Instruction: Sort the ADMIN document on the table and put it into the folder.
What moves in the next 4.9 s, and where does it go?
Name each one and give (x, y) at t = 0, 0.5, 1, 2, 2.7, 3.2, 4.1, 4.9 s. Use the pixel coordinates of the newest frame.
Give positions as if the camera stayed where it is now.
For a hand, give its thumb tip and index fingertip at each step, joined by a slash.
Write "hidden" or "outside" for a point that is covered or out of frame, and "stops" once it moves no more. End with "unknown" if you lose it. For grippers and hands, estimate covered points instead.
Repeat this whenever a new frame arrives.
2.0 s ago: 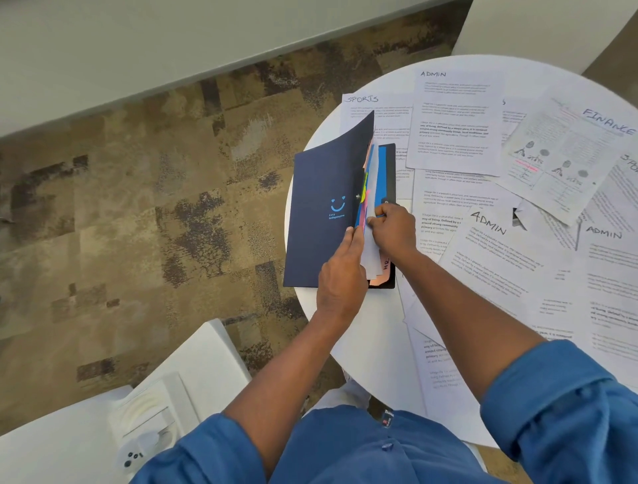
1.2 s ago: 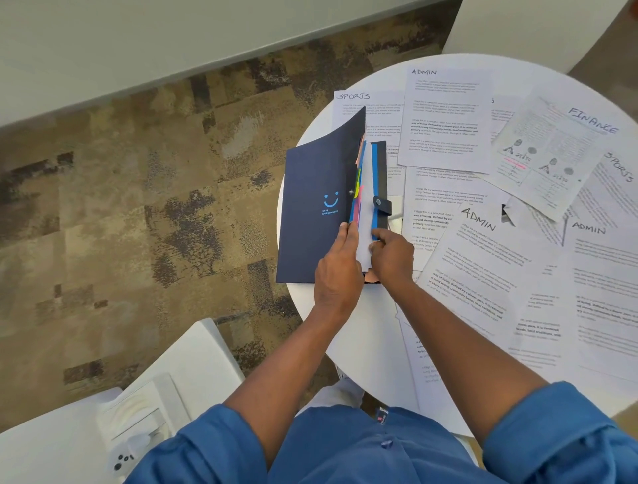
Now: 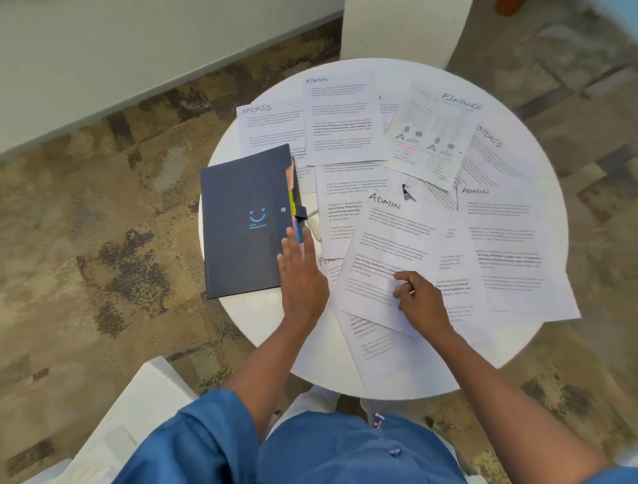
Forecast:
white sheet headed ADMIN: (389, 259) (401, 261) (404, 266) (419, 271) (379, 271) (367, 285) (373, 263) hidden
white sheet headed ADMIN: (457, 282) (457, 282) (457, 282) (457, 282) (436, 276) (432, 277) (422, 266) (389, 269)
left hand: (313, 274)/(308, 232) (358, 275)/(345, 249) (363, 274)/(357, 265) (389, 284)/(385, 276) (349, 288)/(341, 277) (335, 302)/(331, 293) (382, 271)/(384, 272) (377, 287)/(371, 280)
right hand: (406, 285)/(396, 278) (441, 302)/(439, 293) (437, 299)/(437, 292) (525, 274)/(521, 267) (464, 281)/(488, 268) (480, 275)/(480, 270) (469, 269)/(475, 277) (475, 266)/(472, 266)

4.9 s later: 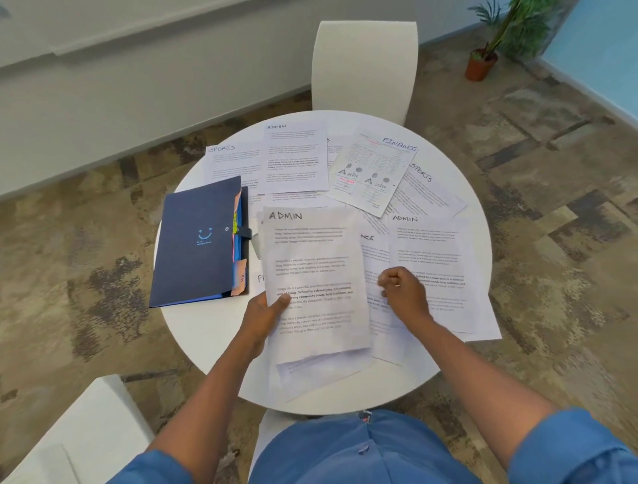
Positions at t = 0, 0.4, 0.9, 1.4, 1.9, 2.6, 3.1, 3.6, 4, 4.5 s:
white sheet headed ADMIN: (316, 284) (305, 281) (307, 283) (304, 287) (269, 284) hidden hidden hidden hidden hidden
white sheet headed ADMIN: (433, 271) (426, 271) (434, 272) (421, 257) (330, 287) (312, 323) (342, 294) (351, 309) (343, 297) (339, 287)
left hand: (289, 294)/(290, 291) (279, 294)/(279, 290) (282, 291)/(282, 287) (279, 293)/(280, 286) (274, 299)/(278, 299) (278, 337)/(280, 329) (302, 311)/(305, 301) (306, 313)/(304, 298) (299, 305)/(296, 292) (290, 301)/(288, 289)
right hand: (384, 279)/(381, 279) (450, 288)/(472, 282) (453, 293)/(479, 281) (452, 275)/(452, 276) (363, 301)/(364, 300) (341, 331)/(356, 311) (374, 306)/(380, 291) (375, 313)/(377, 303) (371, 309)/(377, 292) (373, 299)/(376, 287)

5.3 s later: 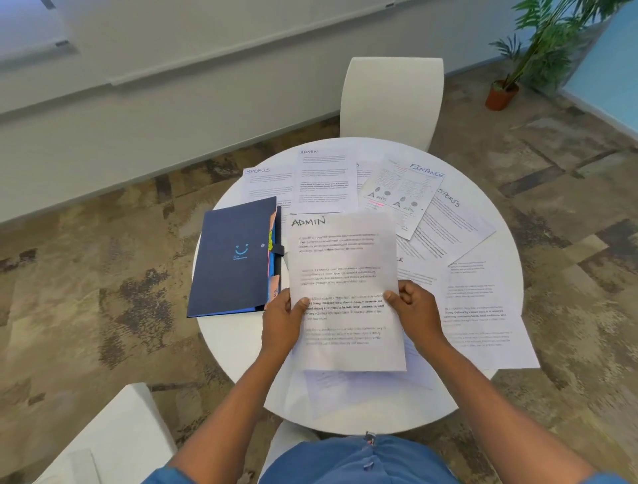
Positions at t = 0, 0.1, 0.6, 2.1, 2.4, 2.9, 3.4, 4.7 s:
white sheet headed ADMIN: (346, 291) (338, 287) (311, 267) (314, 267) (319, 291) (310, 310) hidden hidden
white sheet headed ADMIN: (326, 181) (326, 181) (326, 181) (327, 187) (325, 212) (327, 232) (318, 249) (342, 276)
left hand: (304, 298)/(306, 294) (300, 296)/(302, 290) (281, 271)/(283, 265) (276, 253)/(281, 251) (280, 247)/(285, 245) (284, 254)/(289, 247) (284, 253)/(288, 246) (308, 275)/(307, 262)
right hand: (385, 293)/(383, 288) (377, 285)/(373, 280) (360, 220)/(359, 220) (376, 222)/(376, 223) (378, 247)/(375, 249) (378, 273)/(374, 273) (381, 272)/(363, 280) (374, 287)/(377, 275)

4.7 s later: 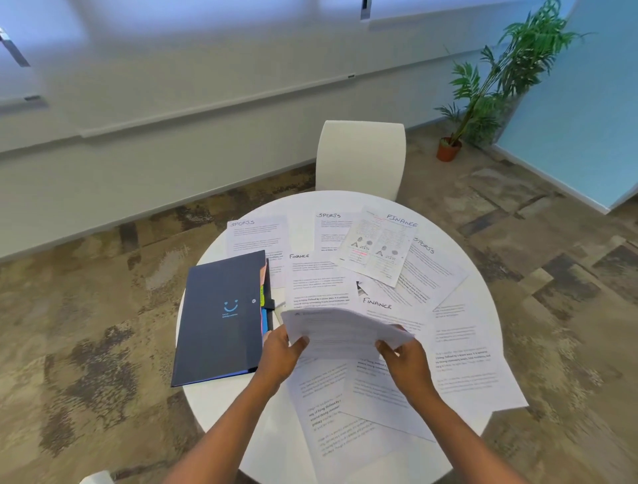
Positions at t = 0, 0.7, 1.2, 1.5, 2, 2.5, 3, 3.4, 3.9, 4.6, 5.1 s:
white sheet headed ADMIN: (344, 331) (354, 335) (362, 360) (354, 373) (348, 354) (364, 357) (353, 352) (350, 353) stops
left hand: (310, 333)/(308, 320) (308, 338)/(310, 334) (308, 356)/(310, 354) (301, 369)/(303, 365) (258, 339)/(251, 331) (265, 335)/(250, 331) (237, 334)/(236, 308) (239, 336)/(226, 333) (225, 343)/(222, 316) (244, 341)/(227, 332) (243, 353)/(228, 328)
right hand: (376, 342)/(379, 329) (393, 346)/(392, 334) (404, 352)/(402, 349) (397, 364)/(395, 363) (390, 357)/(388, 353) (408, 368)/(405, 364) (394, 360)/(392, 357) (391, 358)/(389, 353) (389, 363)/(386, 358) (387, 362)/(386, 358) (394, 364)/(391, 359)

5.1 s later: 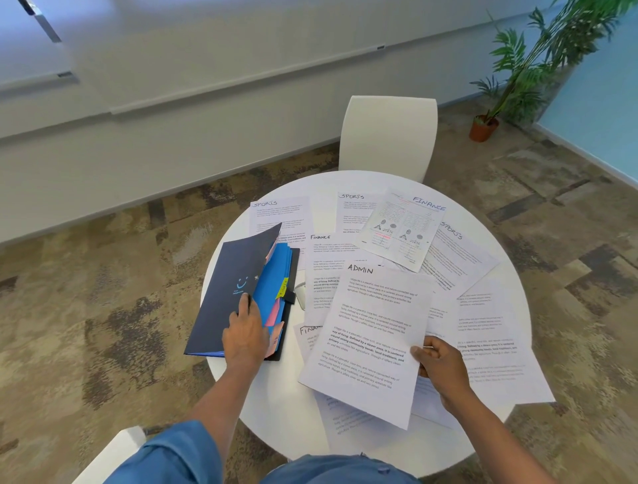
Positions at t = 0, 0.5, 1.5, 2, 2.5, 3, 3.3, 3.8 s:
navy expanding folder with smiley logo: (235, 293) (236, 293) (234, 292) (232, 287) (228, 283) (230, 281) (240, 280) (238, 279)
white sheet headed ADMIN: (368, 337) (369, 340) (311, 272) (280, 283) (268, 275) (269, 270) (262, 274) (263, 277)
left hand: (263, 330)/(249, 305) (251, 328)/(246, 297) (242, 327)/(246, 297) (242, 320)/(247, 292) (240, 312)/(240, 284) (240, 313)/(242, 285) (246, 313)/(247, 285) (250, 309)/(248, 282)
right hand: (414, 350)/(411, 345) (413, 352)/(411, 349) (350, 284)/(348, 288) (311, 291)/(309, 290) (301, 288)/(303, 283) (296, 275)/(298, 274) (268, 278)/(272, 279) (298, 282)/(291, 276)

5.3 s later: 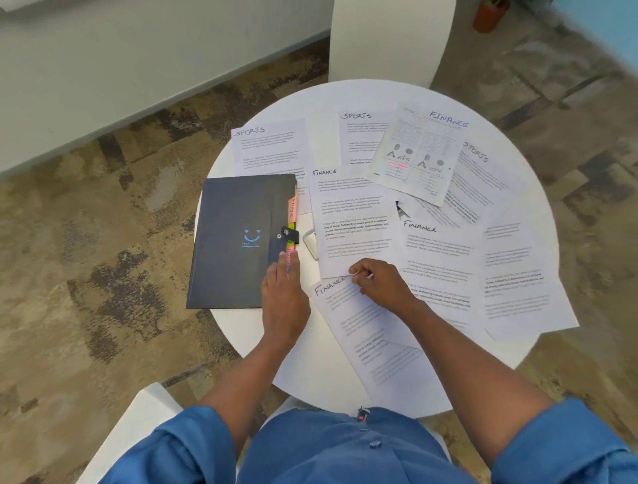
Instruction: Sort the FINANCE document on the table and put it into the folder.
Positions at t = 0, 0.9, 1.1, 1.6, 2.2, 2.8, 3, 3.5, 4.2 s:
white text sheet headed FINANCE: (369, 339) (370, 339) (374, 337) (356, 331) (332, 335) (321, 337) (317, 341) (319, 347) (364, 323)
left hand: (293, 290)/(290, 253) (359, 340)/(329, 332) (361, 342)/(356, 337) (329, 339)/(331, 339) (300, 354)/(308, 358) (293, 363)/(297, 363) (291, 367)/(296, 364) (292, 375)/(296, 376) (346, 341)/(341, 336)
right hand: (358, 276)/(353, 274) (430, 341)/(426, 316) (428, 344)/(424, 317) (435, 335)/(429, 319) (424, 325)/(416, 316) (417, 319)/(410, 316) (416, 318)/(408, 316) (409, 324)/(405, 329) (409, 322)/(403, 316)

